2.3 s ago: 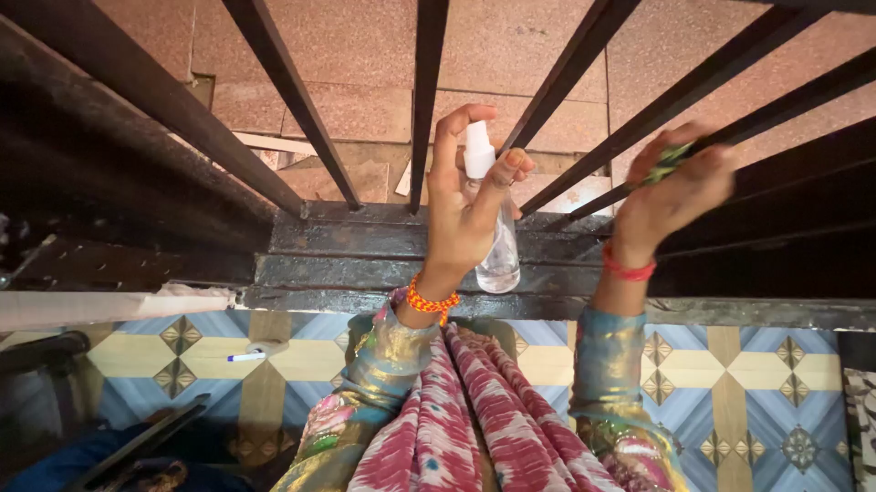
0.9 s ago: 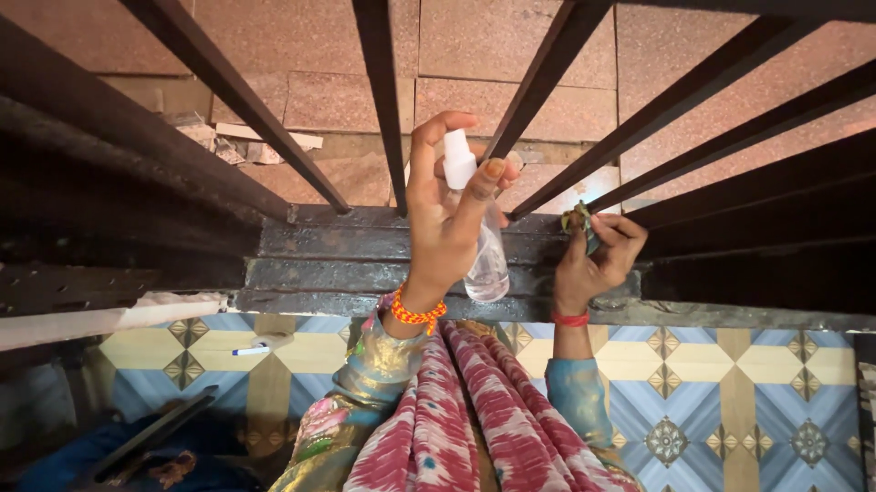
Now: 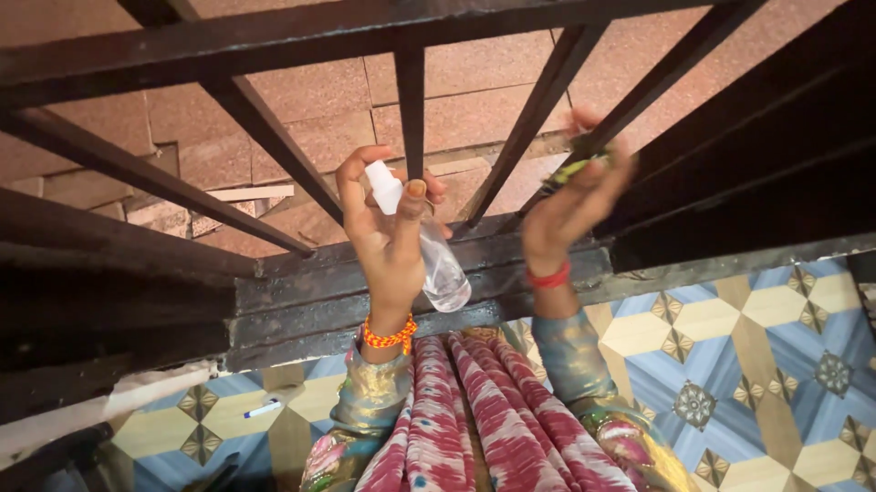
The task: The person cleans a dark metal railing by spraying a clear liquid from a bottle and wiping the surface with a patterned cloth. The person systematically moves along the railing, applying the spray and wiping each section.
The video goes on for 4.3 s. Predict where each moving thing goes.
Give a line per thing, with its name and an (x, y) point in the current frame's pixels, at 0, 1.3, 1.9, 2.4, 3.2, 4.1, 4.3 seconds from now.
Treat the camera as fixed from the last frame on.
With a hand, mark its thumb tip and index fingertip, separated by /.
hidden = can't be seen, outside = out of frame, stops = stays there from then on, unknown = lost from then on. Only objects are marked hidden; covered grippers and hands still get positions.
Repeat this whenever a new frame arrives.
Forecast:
green and black patterned cloth: (575, 164) (539, 209) (736, 66) (751, 42) (562, 189) (721, 68) (662, 110)
right hand: (596, 170)/(617, 136) (531, 190)/(535, 193) (727, 5)/outside outside/(704, 3) (555, 158)/(544, 174) (720, 11)/(696, 14) (662, 60)/(641, 71)

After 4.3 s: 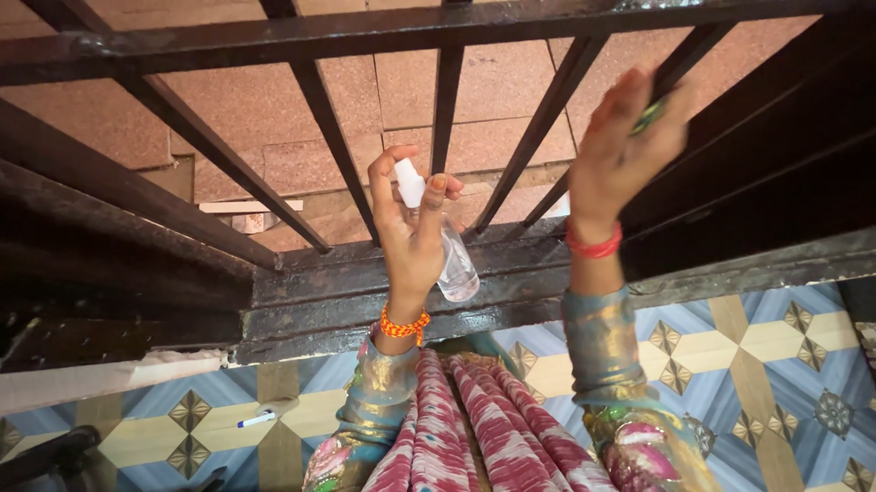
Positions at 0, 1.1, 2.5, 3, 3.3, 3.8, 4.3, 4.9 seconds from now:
green and black patterned cloth: (647, 118) (701, 57) (694, 57) (667, 77) (576, 183) (568, 185) (695, 68) (540, 213)
right hand: (645, 75)/(628, 86) (686, 18)/(680, 0) (683, 6)/outside (647, 48)/(631, 56) (569, 157)/(557, 170) (549, 152)/(545, 155) (689, 16)/(674, 14) (531, 188)/(530, 193)

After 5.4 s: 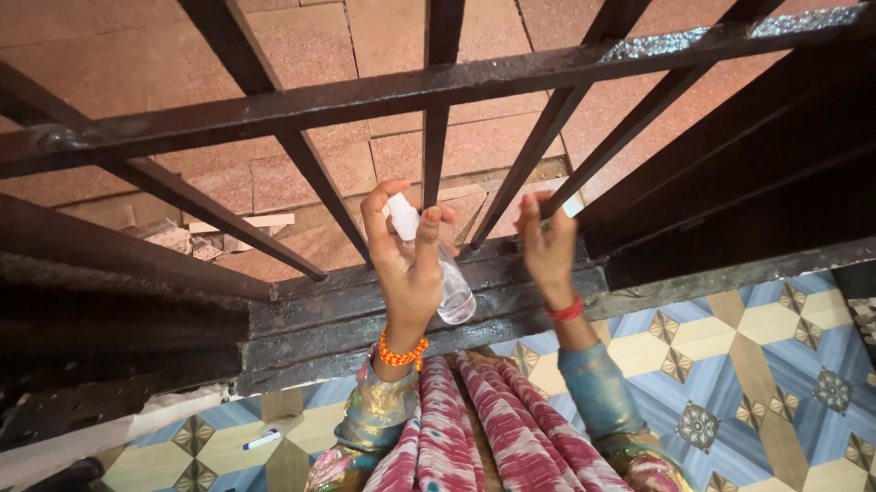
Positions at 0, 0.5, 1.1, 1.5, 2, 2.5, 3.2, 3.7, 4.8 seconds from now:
green and black patterned cloth: (545, 223) (644, 113) (528, 229) (536, 232) (683, 103) (580, 186) (605, 169) (677, 97) (590, 175)
right hand: (529, 193)/(523, 203) (692, 68)/(632, 93) (546, 201)/(532, 208) (525, 209)/(524, 212) (669, 52)/(679, 22) (577, 153)/(569, 155) (595, 126)/(605, 111) (679, 57)/(682, 20) (571, 134)/(581, 114)

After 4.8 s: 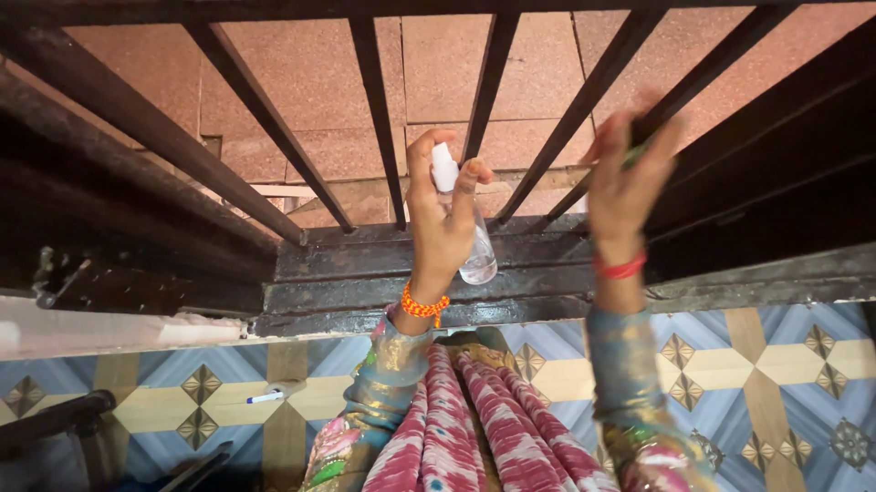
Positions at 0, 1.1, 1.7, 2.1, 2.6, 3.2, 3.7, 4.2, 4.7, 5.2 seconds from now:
green and black patterned cloth: (632, 156) (630, 150) (565, 213) (649, 140) (572, 210) (556, 196) (628, 80) (523, 202) (570, 145) (567, 117)
right hand: (621, 112)/(633, 95) (631, 113)/(617, 122) (561, 184)/(556, 189) (658, 107)/(646, 100) (569, 183)/(569, 184) (546, 196)/(569, 164) (623, 16)/outside (523, 180)/(514, 184) (558, 100)/(554, 91) (620, 80)/(571, 91)

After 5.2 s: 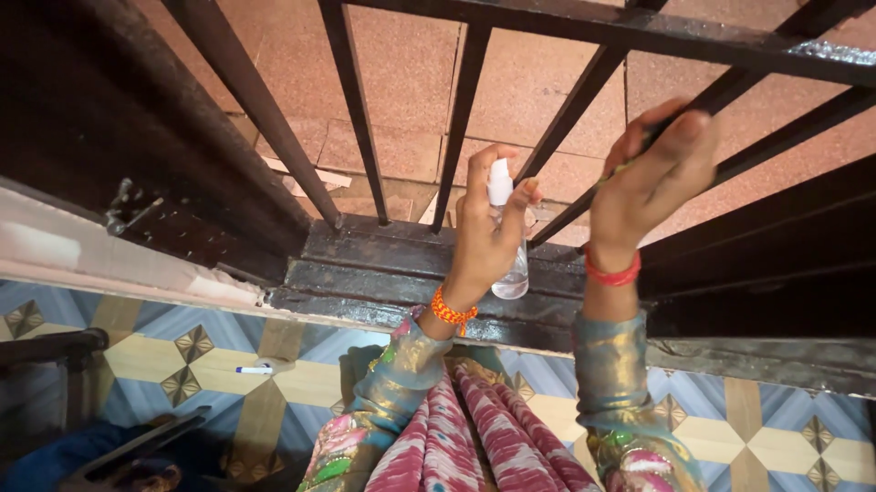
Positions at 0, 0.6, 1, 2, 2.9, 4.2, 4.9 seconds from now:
green and black patterned cloth: (637, 153) (541, 234) (617, 180) (545, 231) (660, 175) (685, 134) (562, 228)
right hand: (702, 127)/(643, 129) (555, 224)/(541, 219) (634, 157)/(621, 146) (569, 223)/(550, 215) (682, 152)/(737, 108) (709, 153)/(722, 109) (602, 222)/(589, 219)

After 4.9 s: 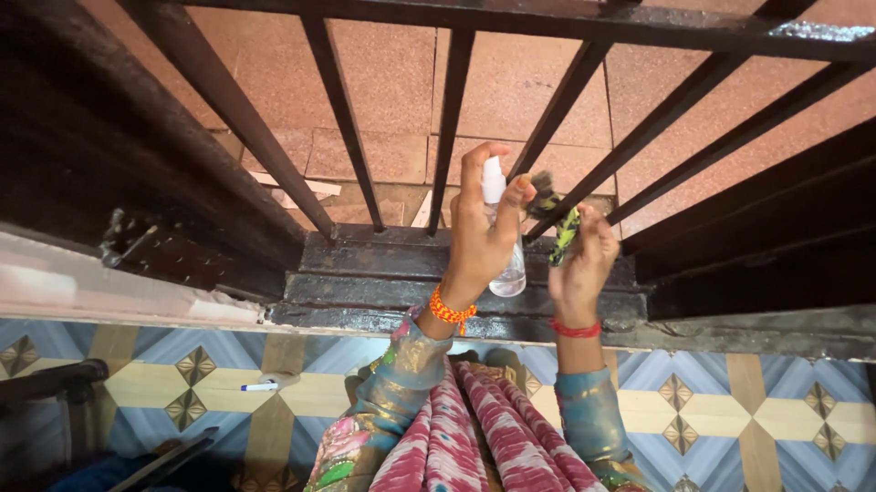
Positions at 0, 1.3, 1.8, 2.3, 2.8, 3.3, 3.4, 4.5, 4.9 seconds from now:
green and black patterned cloth: (557, 221) (639, 130) (591, 174) (538, 230) (633, 127) (542, 229) (545, 236) (542, 229) (606, 190)
right hand: (596, 212)/(584, 210) (692, 123)/(677, 110) (632, 151)/(622, 137) (560, 219)/(541, 202) (705, 116)/(668, 87) (574, 219)/(549, 218) (585, 216)/(560, 227) (535, 222)/(540, 202) (660, 191)/(658, 159)

